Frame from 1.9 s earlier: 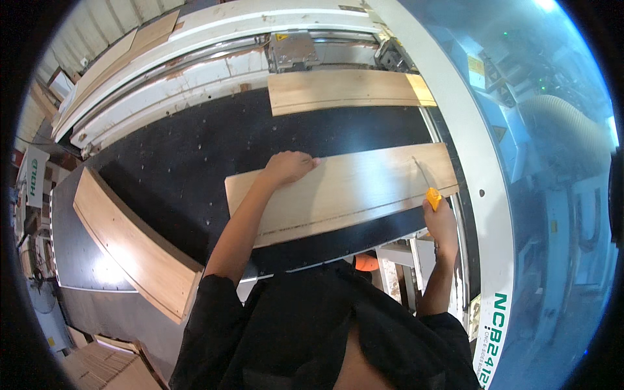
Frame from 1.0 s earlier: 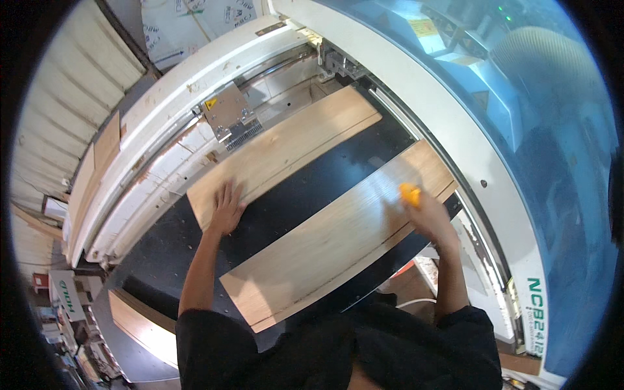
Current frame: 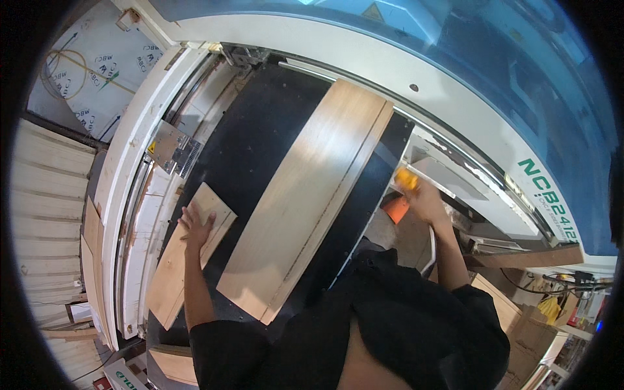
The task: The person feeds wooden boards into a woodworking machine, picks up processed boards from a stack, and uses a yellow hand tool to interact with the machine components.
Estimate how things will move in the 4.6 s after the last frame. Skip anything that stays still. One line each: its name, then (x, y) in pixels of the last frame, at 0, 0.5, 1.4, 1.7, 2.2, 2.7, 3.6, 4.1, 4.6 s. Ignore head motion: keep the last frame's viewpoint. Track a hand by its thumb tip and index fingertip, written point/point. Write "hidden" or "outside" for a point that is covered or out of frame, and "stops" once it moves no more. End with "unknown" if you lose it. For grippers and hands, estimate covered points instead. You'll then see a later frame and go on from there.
yellow air blow gun: (406, 179) (468, 179) (466, 180) (465, 180) (465, 180) (465, 180) (465, 180) hidden hidden
grooved wooden board: (187, 253) (175, 280) (170, 297) (164, 289) (177, 306) stops
grooved wooden board: (307, 195) (307, 195) (307, 195) (307, 195) (320, 215) (327, 217) (254, 158) (235, 138) (229, 123)
left hand: (215, 215)/(193, 202) (195, 260)/(178, 246) (220, 250)/(192, 240) (208, 247)/(183, 236) (230, 306)/(207, 288) (225, 281)/(226, 275) (216, 234)/(203, 224) (218, 224)/(200, 210) (223, 192)/(208, 180)
right hand: (397, 186)/(402, 178) (460, 178)/(465, 174) (385, 89)/(381, 87) (386, 91)/(382, 93) (416, 122)/(413, 123) (374, 173)/(374, 153) (288, 136)/(284, 114) (269, 118)/(262, 104) (283, 91)/(273, 76)

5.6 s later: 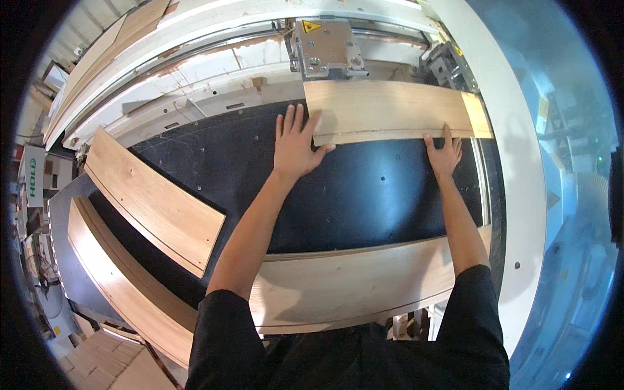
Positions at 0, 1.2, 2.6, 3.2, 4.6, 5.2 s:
grooved wooden board: (151, 200) (151, 200) (130, 217) (140, 282) (134, 342) (126, 323)
grooved wooden board: (398, 110) (397, 110) (455, 126) stops
left hand: (331, 146)/(317, 111) (329, 145)/(302, 118) (217, 231)/(189, 229) (178, 304)/(172, 292) (191, 343)/(175, 344) (176, 339)/(166, 337)
right hand: (423, 137)/(446, 124) (421, 135)/(444, 123) (214, 218)/(215, 192) (196, 267)/(198, 255) (223, 336)/(198, 304) (202, 328)/(180, 298)

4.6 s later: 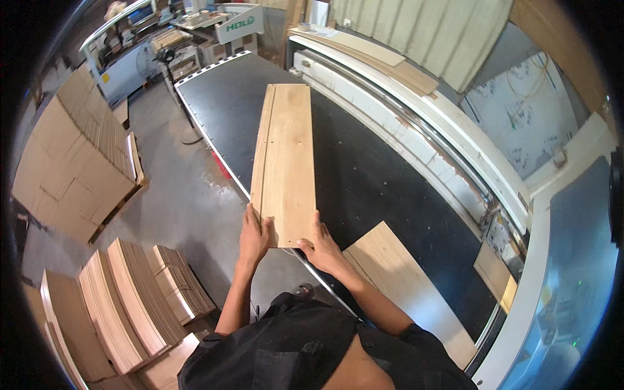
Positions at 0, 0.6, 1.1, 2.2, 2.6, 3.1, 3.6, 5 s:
yellow air blow gun: hidden hidden hidden outside outside outside (392, 346) (402, 351)
grooved wooden board: (414, 292) (414, 292) (414, 292) (414, 292) (414, 292) (443, 331) (450, 327) (485, 309)
left hand: (267, 219)/(247, 205) (255, 205)/(242, 196) (254, 204)/(243, 196) (358, 180)/(351, 156) (416, 261)/(416, 250) (411, 260)/(394, 253) (410, 267)/(399, 261) (381, 354)/(396, 350)
right hand: (298, 243)/(319, 213) (287, 224)/(306, 198) (288, 223)/(305, 201) (454, 336)/(461, 330) outside outside (380, 345)/(380, 345) (457, 307)/(446, 316)

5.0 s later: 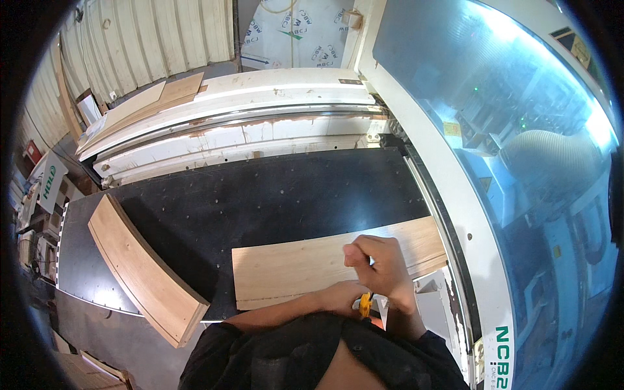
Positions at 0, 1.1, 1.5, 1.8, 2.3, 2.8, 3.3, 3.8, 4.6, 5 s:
yellow air blow gun: (365, 305) (364, 302) (363, 304) (362, 301) (362, 300) (365, 300) (361, 286) (380, 254) (527, 336) (518, 335)
left hand: (361, 316)/(369, 299) (361, 314)/(373, 290) (359, 314)/(372, 291) (360, 314)/(370, 290) (361, 310)/(367, 293) (367, 312)/(370, 292) (363, 301)/(362, 289) (379, 273)/(374, 266) (393, 314)/(419, 290) (384, 316)/(408, 296)
right hand: (346, 248)/(353, 258) (328, 255)/(331, 252) (323, 262)/(325, 256) (329, 258)/(339, 261) (357, 254)/(358, 266) (379, 255)/(367, 269) (395, 252)/(399, 236) (364, 261)/(381, 247) (525, 319)/(528, 316) (527, 318)/(531, 322)

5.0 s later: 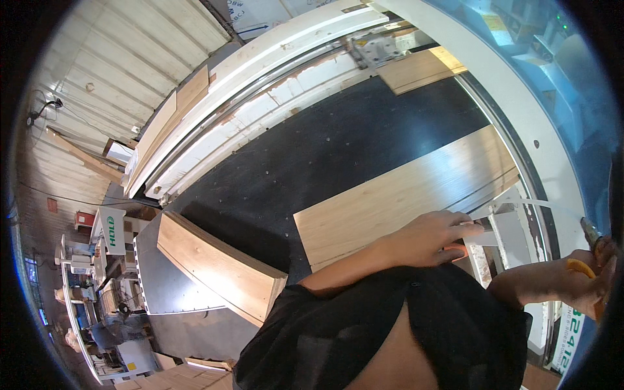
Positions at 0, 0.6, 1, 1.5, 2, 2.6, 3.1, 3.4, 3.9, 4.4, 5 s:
yellow air blow gun: (595, 288) (588, 280) (587, 296) (593, 255) (511, 137) (498, 155) (514, 184) (533, 232) (526, 235) stops
grooved wooden board: (421, 69) (421, 69) (421, 69) (421, 69) (421, 69) (421, 69) (383, 91) (366, 121) (345, 151) (329, 153) (286, 213)
left hand: (460, 256)/(483, 228) (458, 252)/(479, 227) (459, 251)/(480, 227) (411, 185)/(419, 155) unknown

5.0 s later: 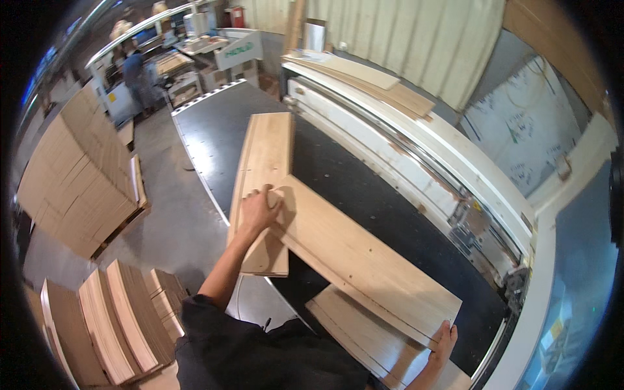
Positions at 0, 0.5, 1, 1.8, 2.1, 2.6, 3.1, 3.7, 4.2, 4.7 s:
grooved wooden board: (359, 261) (271, 196) (268, 194) (267, 188) (271, 178) stops
grooved wooden board: (375, 343) (375, 343) (375, 343) (389, 348) (392, 350) (432, 296) (456, 284) (464, 282) (470, 283) (474, 288)
left hand: (286, 203)/(275, 189) (268, 210)/(254, 194) (258, 199)/(245, 187) (247, 189)/(238, 179) (289, 192)/(282, 172) (383, 263)/(398, 248) (405, 265)/(419, 242) (418, 263)/(428, 245) (424, 262)/(434, 247) (435, 269)/(443, 252)
right hand: (448, 322)/(447, 321) (342, 323)/(338, 326) (394, 320)/(388, 322) (379, 375)/(394, 360) (374, 373)/(389, 359) (424, 332)/(436, 325) (450, 308)/(466, 305) (465, 305)/(480, 299) (470, 306)/(485, 302) (475, 311)/(490, 309)

